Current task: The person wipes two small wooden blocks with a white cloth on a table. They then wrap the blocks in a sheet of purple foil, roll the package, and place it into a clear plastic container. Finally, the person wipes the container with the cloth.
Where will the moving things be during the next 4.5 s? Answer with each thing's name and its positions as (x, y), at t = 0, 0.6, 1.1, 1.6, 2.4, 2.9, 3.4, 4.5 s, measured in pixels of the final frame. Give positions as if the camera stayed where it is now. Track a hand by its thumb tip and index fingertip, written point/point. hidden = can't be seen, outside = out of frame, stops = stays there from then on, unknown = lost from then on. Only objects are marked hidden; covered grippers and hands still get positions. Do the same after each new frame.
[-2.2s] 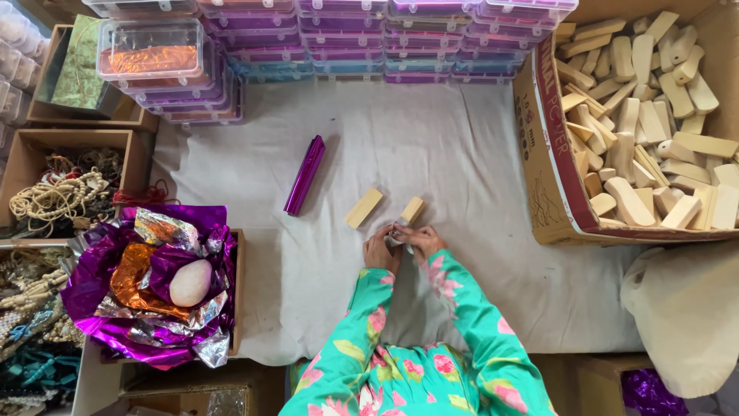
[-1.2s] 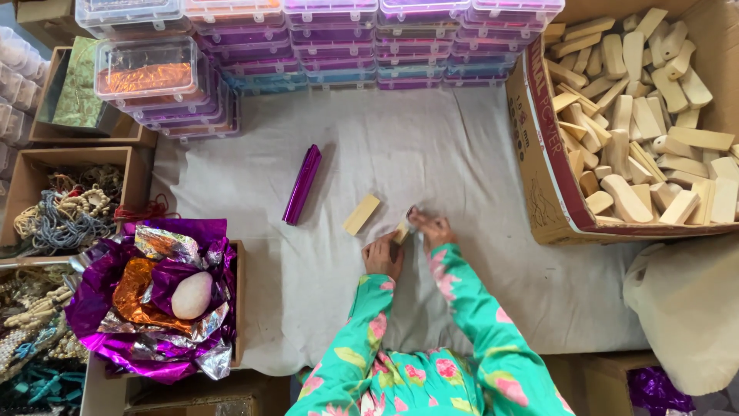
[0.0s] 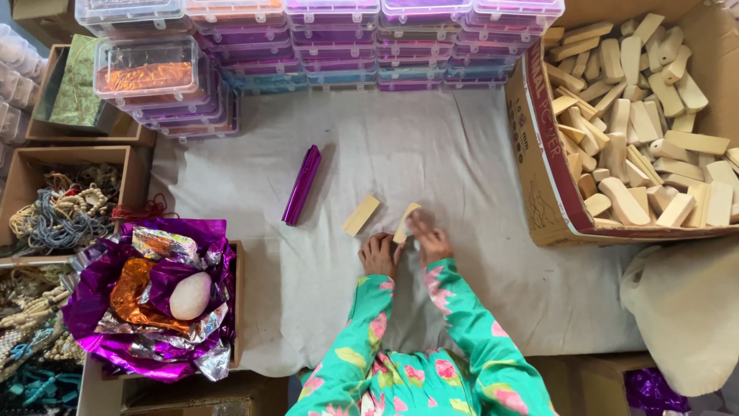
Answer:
white cloth: (417, 221) (415, 220) (409, 224) (401, 236) (414, 220) (418, 214) (418, 214) (448, 214)
right hand: (428, 242)/(413, 218) (425, 238)/(406, 227) (419, 241)/(402, 229) (420, 245)/(398, 233) (426, 237)/(408, 219) (427, 227)/(411, 216) (423, 228)/(409, 216) (453, 226)/(443, 207)

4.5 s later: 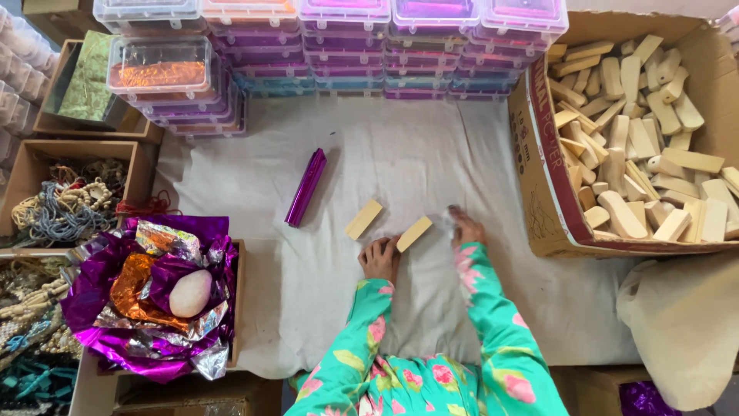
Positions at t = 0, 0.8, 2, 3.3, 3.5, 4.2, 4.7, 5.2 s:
small wooden block: (364, 220) (364, 220) (403, 228) (409, 223) (408, 223) (406, 221) stops
white cloth: (451, 220) (473, 211) stops
left hand: (398, 253)/(397, 236) (391, 248)/(390, 234) (399, 244)/(393, 217) (397, 239)/(399, 220) (393, 236)/(397, 215) (391, 238)/(386, 209) (371, 278)/(355, 244) (368, 302)/(357, 276)
right hand: (456, 232)/(447, 213) (426, 254)/(426, 240) (419, 238)/(413, 223) (426, 239)/(423, 215) (427, 238)/(424, 216) (426, 235)/(421, 215) (445, 274)/(474, 241) (450, 284)/(468, 261)

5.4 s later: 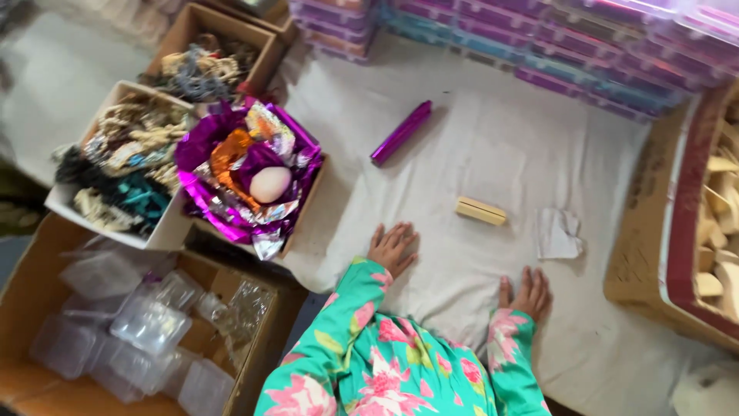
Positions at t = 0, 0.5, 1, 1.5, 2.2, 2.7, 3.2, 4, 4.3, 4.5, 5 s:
purple foil sheet with silver back: (268, 154) (268, 154) (268, 154) (268, 154) (268, 154) (268, 154) (265, 148) (334, 158) (403, 223) (424, 238) (456, 261)
white egg-shaped stone: (270, 184) (270, 184) (270, 184) (270, 184) (269, 184) (254, 172) (238, 167) (261, 174) (275, 179) stops
left hand: (413, 256)/(414, 232) (395, 297)/(395, 269) (284, 317)/(282, 319) (225, 198)/(218, 191) (265, 195)/(254, 165) (257, 179)/(229, 152) (247, 170)/(215, 148) (268, 182)/(244, 152) (321, 177)/(312, 152) (387, 218)/(382, 181) (441, 256)/(451, 250)
right hand: (501, 278)/(525, 266) (497, 275)/(518, 259) (496, 272)/(515, 250) (360, 260)/(358, 233) (319, 197)/(313, 174) (320, 115)/(307, 119) (268, 161)/(266, 135) (351, 170)/(355, 157) (425, 231)/(431, 217) (453, 255)/(459, 241) (496, 275)/(491, 259)

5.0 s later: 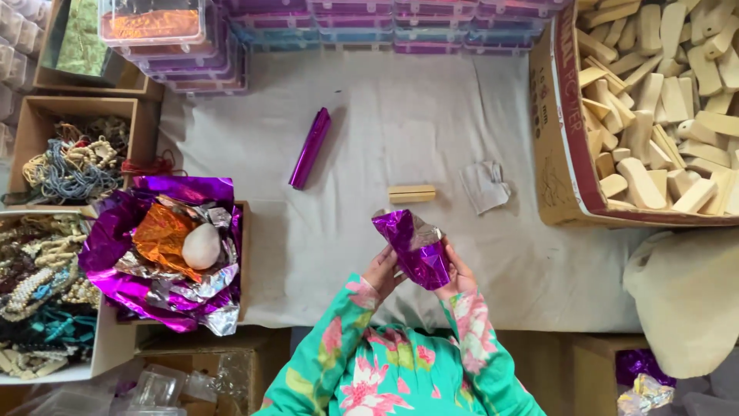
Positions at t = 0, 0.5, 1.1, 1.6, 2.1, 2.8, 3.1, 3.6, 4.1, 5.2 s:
small wooden block: (412, 198) (412, 198) (412, 198) (412, 198) (412, 198) (412, 198) (412, 198) (454, 230) (452, 232) (421, 217)
small wooden block: (411, 190) (411, 190) (411, 190) (411, 190) (411, 190) (411, 190) (411, 190) (456, 223) (455, 225) (420, 209)
white cloth: (486, 186) (486, 186) (486, 186) (486, 186) (486, 186) (506, 190) stops
purple foil sheet with silver back: (413, 247) (416, 233) (413, 247) (440, 233) (441, 231) (350, 227) (321, 219) (371, 188) (412, 179) (412, 173)
left hand: (396, 253)/(403, 241) (381, 246)/(371, 251) (388, 249)/(359, 233) (417, 265)/(405, 233) (420, 258)/(399, 212) (335, 258)/(311, 232) (315, 258)/(289, 236) (396, 222)/(397, 220) (433, 257)/(437, 228) (405, 217)/(402, 200)
right hand: (450, 248)/(441, 235) (473, 246)/(474, 228) (468, 256)/(467, 229) (491, 246)/(500, 210) (482, 255)/(497, 204) (471, 221)/(485, 196) (421, 217)/(425, 183) (459, 240)/(461, 219) (455, 242)/(462, 221) (429, 227)/(423, 203)

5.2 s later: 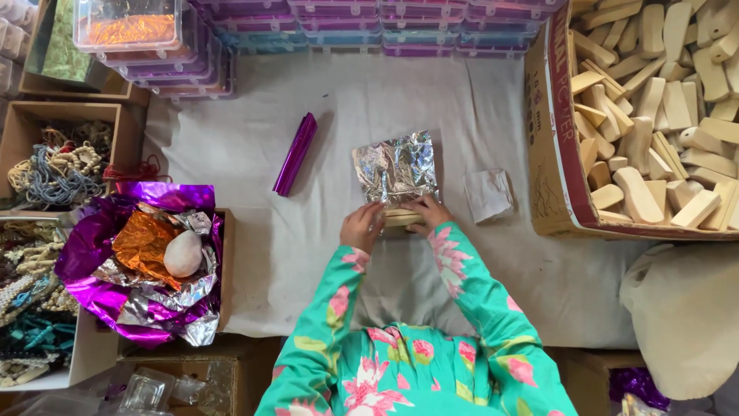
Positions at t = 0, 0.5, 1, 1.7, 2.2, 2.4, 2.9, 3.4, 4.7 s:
small wooden block: (402, 220) (411, 210) (416, 210) (413, 210) (413, 209) (416, 207) hidden hidden hidden
small wooden block: (402, 211) (410, 203) (415, 202) hidden hidden hidden hidden hidden hidden
purple foil sheet with silver back: (396, 174) (396, 173) (399, 171) (400, 180) (402, 184) (404, 185) (398, 186) stops
left hand: (383, 220)/(381, 203) (398, 222)/(390, 204) (411, 230)/(402, 198) (398, 221)/(398, 204) (402, 230)/(402, 210) (399, 224)/(403, 208) (401, 220)/(401, 203) (398, 225)/(399, 202) (396, 225)/(401, 197)
right hand: (410, 230)/(404, 206) (415, 220)/(421, 192) (419, 220)/(419, 195) (417, 221)/(419, 202) (418, 219)/(419, 205) (418, 217)/(421, 201) (413, 222)/(411, 201) (409, 225)/(408, 203) (409, 213)/(413, 195)

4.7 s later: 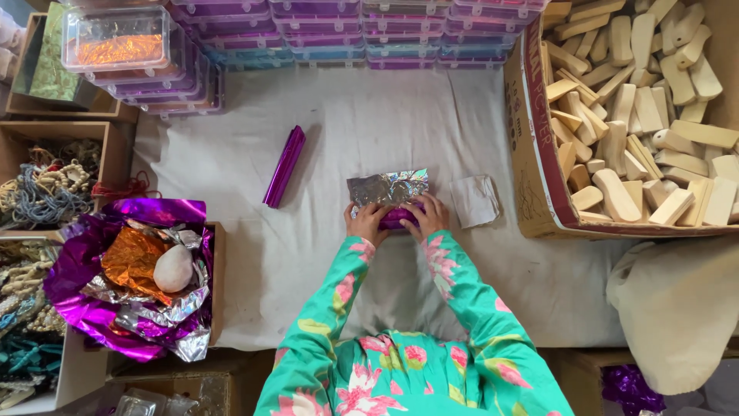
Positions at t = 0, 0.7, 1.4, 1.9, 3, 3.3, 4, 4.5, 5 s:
purple foil sheet with silver back: (390, 199) (387, 198) (386, 206) (388, 218) (394, 225) (394, 226) (399, 236) (382, 215) (378, 220)
left hand: (388, 233)/(392, 205) (388, 232)/(386, 200) (385, 231)/(374, 198) (382, 226)/(370, 214) (385, 224)/(379, 218) (386, 242)/(385, 213) (388, 250)/(386, 228) (370, 216)/(393, 220) (364, 220)/(390, 219)
right hand: (401, 221)/(403, 203) (403, 229)/(404, 197) (399, 230)/(402, 206) (398, 222)/(406, 211) (398, 219)/(402, 212) (398, 220)/(402, 213) (421, 244)/(419, 222) (403, 254)/(419, 226) (408, 255)/(414, 244)

